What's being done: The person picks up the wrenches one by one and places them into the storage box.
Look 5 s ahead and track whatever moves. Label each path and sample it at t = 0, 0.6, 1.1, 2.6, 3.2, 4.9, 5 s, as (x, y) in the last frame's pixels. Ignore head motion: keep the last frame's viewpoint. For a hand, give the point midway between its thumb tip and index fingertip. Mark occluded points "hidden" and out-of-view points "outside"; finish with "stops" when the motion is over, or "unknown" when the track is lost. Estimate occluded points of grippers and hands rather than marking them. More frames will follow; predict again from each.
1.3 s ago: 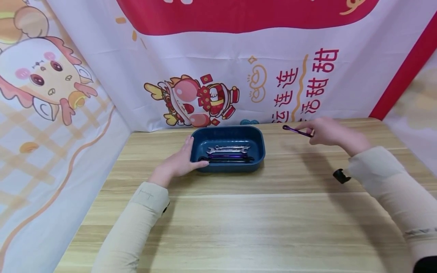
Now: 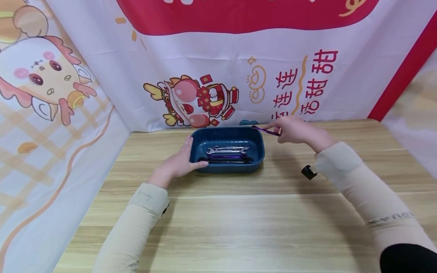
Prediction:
small purple wrench: (267, 131) (253, 133) (245, 135) (231, 140) (229, 142) stops
right hand: (267, 136) (255, 136) (248, 137) (233, 143) (231, 145) stops

